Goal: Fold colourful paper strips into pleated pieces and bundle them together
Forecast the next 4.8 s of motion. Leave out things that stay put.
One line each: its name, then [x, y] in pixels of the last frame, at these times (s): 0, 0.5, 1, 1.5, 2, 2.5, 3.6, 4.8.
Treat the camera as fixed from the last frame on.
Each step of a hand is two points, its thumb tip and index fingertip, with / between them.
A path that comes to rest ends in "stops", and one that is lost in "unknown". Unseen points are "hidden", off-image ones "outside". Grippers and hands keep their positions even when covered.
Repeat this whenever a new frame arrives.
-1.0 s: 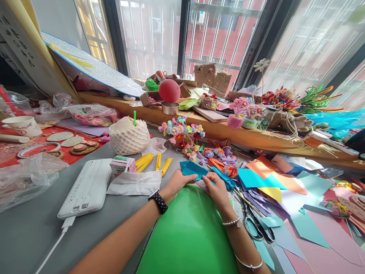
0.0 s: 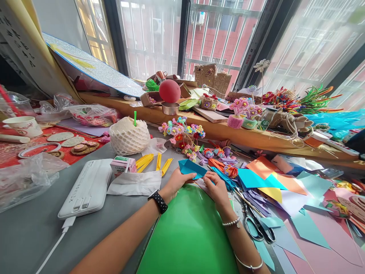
right hand: [204, 177]/[202, 179] [203, 177]/[204, 183] [204, 176]/[207, 183] [204, 176]/[206, 182] [204, 176]/[206, 183] [204, 177]/[206, 182] [207, 175]/[209, 182] [209, 174]/[206, 178]

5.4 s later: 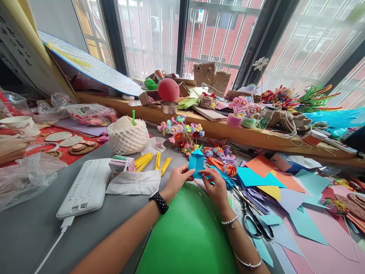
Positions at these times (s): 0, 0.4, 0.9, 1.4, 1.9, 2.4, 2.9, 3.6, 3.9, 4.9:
left hand: [195, 170]/[195, 173] [196, 171]/[194, 172] [199, 174]/[195, 171] [200, 176]/[196, 169] [200, 178]/[198, 170] [202, 181]/[198, 172] [201, 181]/[195, 171] [199, 175]/[191, 166] stops
right hand: [204, 176]/[201, 172] [200, 179]/[195, 177] [202, 177]/[199, 177] [203, 176]/[202, 177] [202, 175]/[206, 171] [202, 175]/[203, 178] [200, 176]/[201, 179] [201, 176]/[202, 180] [201, 177]/[202, 181] [199, 178]/[198, 183]

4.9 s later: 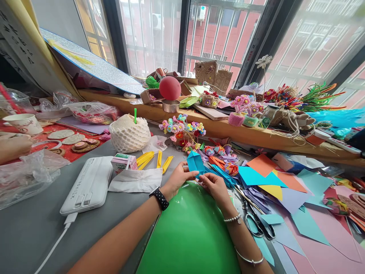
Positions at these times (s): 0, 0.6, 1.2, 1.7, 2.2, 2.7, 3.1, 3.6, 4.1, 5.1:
blue folded paper: [196, 164] [195, 165] [196, 166] [197, 167] [198, 167] [199, 161] [202, 168] [200, 172] stops
left hand: [200, 172]/[193, 165] [201, 175]/[193, 167] [201, 175]/[194, 167] [202, 176]/[195, 168] [201, 173]/[196, 165] [199, 169]/[197, 167] [196, 168]/[193, 172] [197, 169]/[197, 166] [197, 169]/[199, 164] [197, 166]/[201, 168]
right hand: [201, 176]/[199, 181] [200, 178]/[203, 183] [203, 175]/[203, 181] [205, 174]/[204, 180] [207, 172]/[204, 179] [213, 168]/[208, 172] [215, 168]/[214, 163] [211, 170]/[210, 170] [210, 172]/[208, 168] [210, 173]/[206, 170]

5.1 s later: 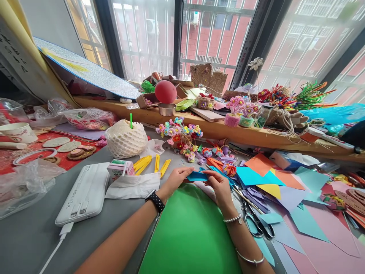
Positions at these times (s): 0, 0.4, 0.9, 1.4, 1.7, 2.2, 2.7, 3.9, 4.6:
blue folded paper: [197, 176] [198, 176] [198, 177] [198, 180] [198, 182] [197, 183] [196, 185] [199, 180] [197, 187]
left hand: [195, 169]/[198, 171] [197, 174]/[197, 171] [197, 175]/[197, 173] [197, 175]/[197, 175] [197, 177]/[197, 177] [196, 179]/[196, 180] [197, 179]/[196, 180] [196, 173]/[194, 181] [198, 180]/[198, 181]
right hand: [208, 176]/[203, 173] [207, 176]/[203, 173] [204, 175]/[202, 174] [203, 176]/[202, 177] [203, 176]/[203, 178] [202, 175]/[201, 181] [200, 178]/[199, 180] [207, 173]/[203, 176] [201, 178]/[200, 180]

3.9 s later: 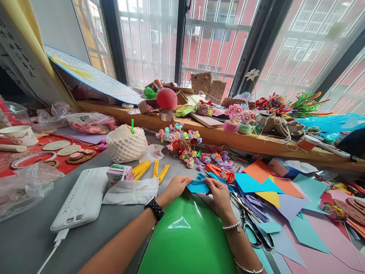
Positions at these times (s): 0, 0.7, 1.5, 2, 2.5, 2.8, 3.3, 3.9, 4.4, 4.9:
blue folded paper: [198, 186] [196, 193] [194, 174] [193, 176] [195, 178] [196, 180] [196, 179] [194, 182] [198, 182] [197, 181]
left hand: [195, 179]/[193, 187] [197, 186]/[197, 187] [192, 177]/[192, 174] [196, 182]/[195, 179] [194, 178]/[190, 171] [192, 176]/[192, 175] [191, 178]/[193, 174] [194, 176]/[195, 178] stops
right hand: [206, 179]/[202, 182] [200, 184]/[199, 186] [196, 186]/[198, 180] [202, 180]/[202, 183] stops

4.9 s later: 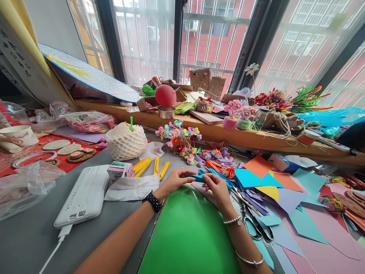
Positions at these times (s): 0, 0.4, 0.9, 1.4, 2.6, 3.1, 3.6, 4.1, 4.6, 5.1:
blue folded paper: [197, 177] [197, 177] [197, 178] [197, 179] [196, 184] [196, 183] [197, 184] [197, 179] [196, 174] [191, 173]
left hand: [195, 180]/[197, 175] [192, 176]/[196, 174] [196, 177]/[196, 175] [196, 178]/[196, 176] [196, 181]/[197, 183] [195, 178]/[194, 182] [197, 182]/[198, 184] [194, 174]/[195, 178] [191, 169]/[190, 168] [195, 173]/[196, 172]
right hand: [204, 176]/[202, 177] [205, 176]/[203, 177] [202, 178]/[201, 177] [202, 177]/[201, 177] [199, 180]/[200, 183] [202, 177]/[203, 182] [199, 179]/[200, 182] [205, 176]/[205, 180] [206, 174]/[205, 176] [197, 180]/[197, 184]

